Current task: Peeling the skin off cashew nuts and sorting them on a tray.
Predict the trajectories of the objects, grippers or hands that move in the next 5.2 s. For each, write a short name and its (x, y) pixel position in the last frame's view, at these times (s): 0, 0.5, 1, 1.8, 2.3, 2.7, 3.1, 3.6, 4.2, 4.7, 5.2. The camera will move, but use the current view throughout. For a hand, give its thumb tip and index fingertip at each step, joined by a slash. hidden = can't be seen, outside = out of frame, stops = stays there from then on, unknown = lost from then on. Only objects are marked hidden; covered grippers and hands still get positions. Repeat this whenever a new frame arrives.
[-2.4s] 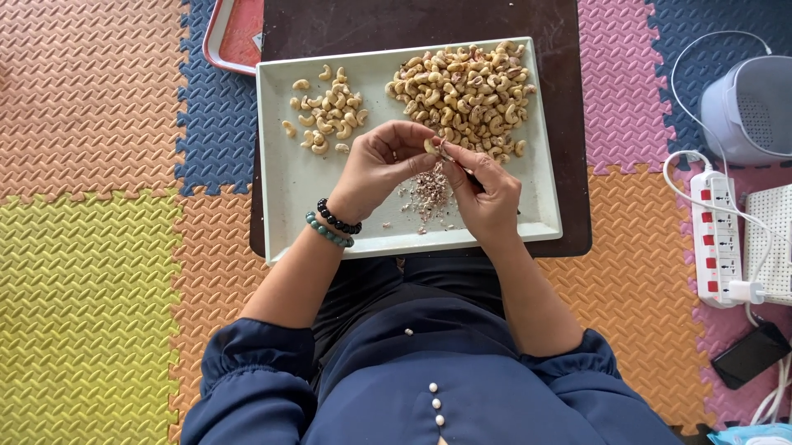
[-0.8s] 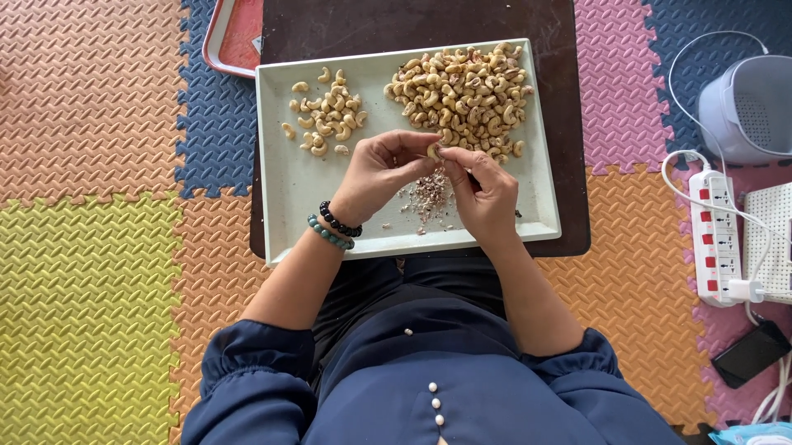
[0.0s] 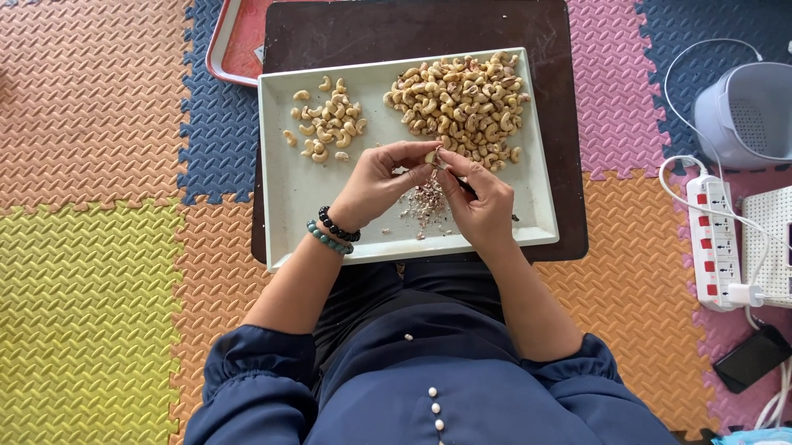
right hand: (441, 174)/(440, 156) (439, 169)/(438, 159) (447, 165)/(448, 151) (446, 167)/(448, 152) (446, 166)/(440, 159) (445, 166)/(449, 143) (443, 168)/(446, 147) (434, 171)/(442, 148) (441, 164)/(439, 151) (441, 168)/(448, 148) (438, 171)/(444, 154)

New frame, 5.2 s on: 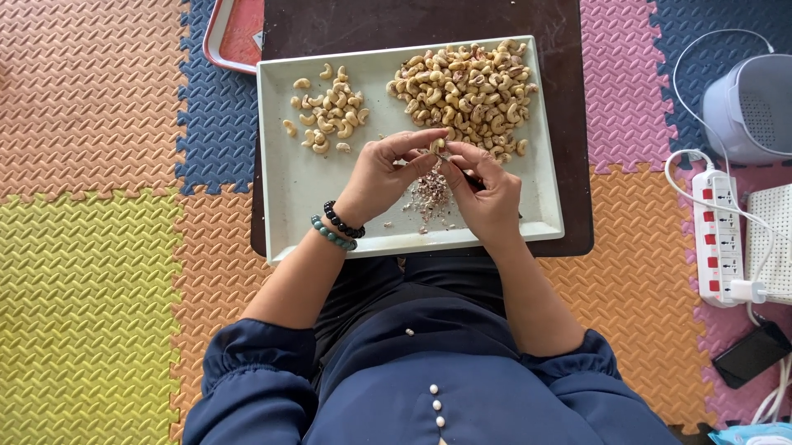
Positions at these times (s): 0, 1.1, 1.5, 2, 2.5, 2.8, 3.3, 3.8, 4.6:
small black-handled peeling knife: (475, 182) (470, 176) (477, 180) (498, 180) (490, 178) (490, 171) (474, 175) stops
cashew nut: (437, 146) (439, 150) (439, 149) hidden hidden hidden (365, 113) stops
cashew nut: hidden hidden hidden hidden hidden (424, 115) (434, 143) (434, 145) (439, 148)
left hand: (437, 158)/(441, 127) (441, 164)/(440, 142) (444, 163)/(438, 146) (390, 117)/(406, 100) (413, 113)/(411, 105) (428, 120)/(421, 113) (432, 150)/(431, 129) (434, 154)/(430, 134) (433, 153)/(434, 135)
right hand: (441, 166)/(447, 149) (445, 159)/(445, 146) (451, 158)/(447, 145) (476, 155)/(469, 138) (468, 159)/(463, 141) (465, 148)/(462, 131) (440, 156)/(441, 137) stops

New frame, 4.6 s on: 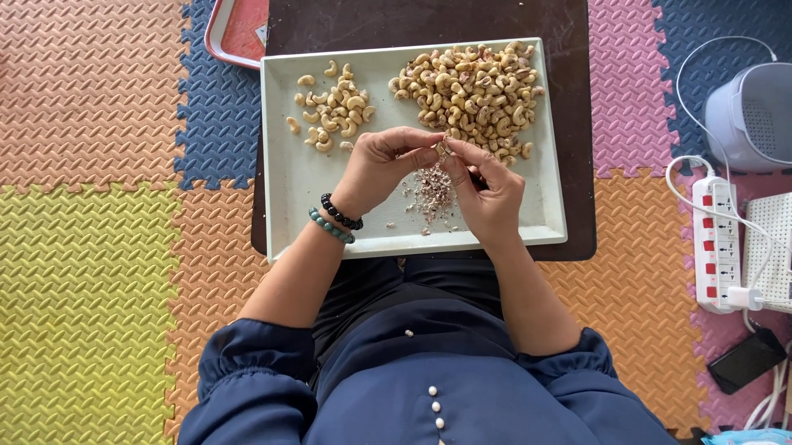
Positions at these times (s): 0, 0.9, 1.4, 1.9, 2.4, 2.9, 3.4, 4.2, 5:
small black-handled peeling knife: (478, 179) (477, 179) (473, 180) (479, 179) (475, 182) (474, 178) (474, 180) (493, 178) (507, 177)
cashew nut: (442, 148) (440, 141) (439, 144) (439, 145) (438, 148) (440, 143) (434, 140) (426, 142) (377, 124)
left hand: (435, 153)/(437, 135) (436, 154)/(440, 124) (442, 156)/(442, 129) (444, 157)/(444, 131) (440, 156)/(443, 136) (436, 153)/(440, 131) (437, 152)/(437, 126) (434, 150)/(433, 128) (442, 151)/(451, 150)
right hand: (446, 158)/(448, 143) (447, 157)/(447, 138) (450, 158)/(447, 142) (452, 158)/(450, 144) (446, 155)/(442, 146) (448, 156)/(448, 143) (444, 160)/(444, 145) (469, 154)/(464, 143) (486, 150)/(482, 136)

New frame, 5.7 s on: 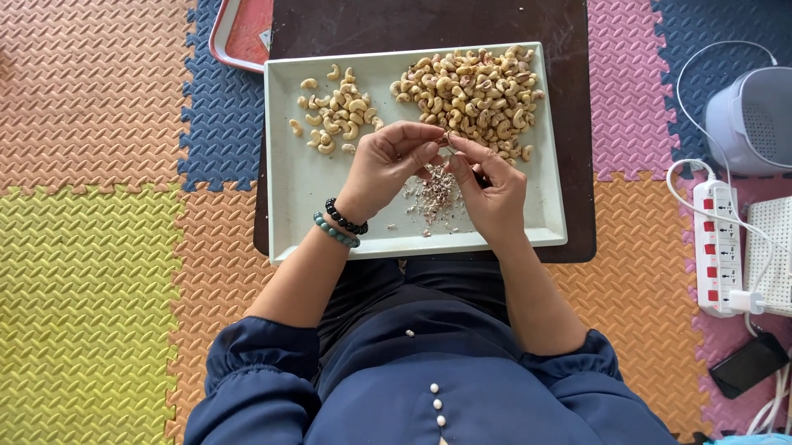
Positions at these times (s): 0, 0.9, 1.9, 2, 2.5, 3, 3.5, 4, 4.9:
left hand: (434, 146)/(436, 131) (439, 156)/(440, 144) (433, 156)/(438, 136) (437, 157)/(440, 136) (434, 157)/(437, 140) (429, 158)/(432, 145) (434, 161)/(435, 150) (431, 154)/(436, 133) (429, 156)/(438, 142)
right hand: (448, 158)/(450, 139) (449, 158)/(447, 147) (449, 162)/(451, 142) (449, 162)/(452, 142) (445, 163)/(449, 142) (444, 164)/(444, 150) (445, 159)/(439, 152) (450, 164)/(451, 145) (454, 161)/(447, 146)

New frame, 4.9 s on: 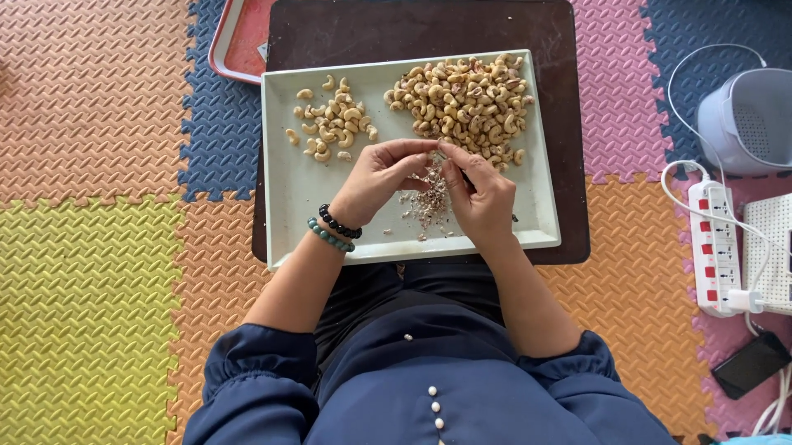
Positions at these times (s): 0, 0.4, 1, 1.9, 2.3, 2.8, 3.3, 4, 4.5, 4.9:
small black-handled peeling knife: (469, 184) (468, 183) (465, 184) (467, 184) (466, 182) (463, 185) (467, 181) (468, 181) (492, 177) (492, 176)
left hand: (422, 157)/(431, 144) (416, 145)/(431, 138) (419, 149)/(424, 139) (422, 158)/(426, 148) (419, 151)/(427, 143) (423, 154)/(422, 143) (423, 154)/(431, 141) (421, 150)/(432, 139) (394, 118)/(408, 98) (420, 128)/(419, 121)
right hand: (447, 162)/(439, 148) (442, 162)/(438, 150) (437, 164)/(436, 147) (441, 161)/(433, 152) (438, 165)/(438, 150) (437, 165)/(433, 155) (440, 160)/(436, 148) (443, 163)/(443, 147) (471, 153)/(472, 137) (472, 152)/(471, 136)

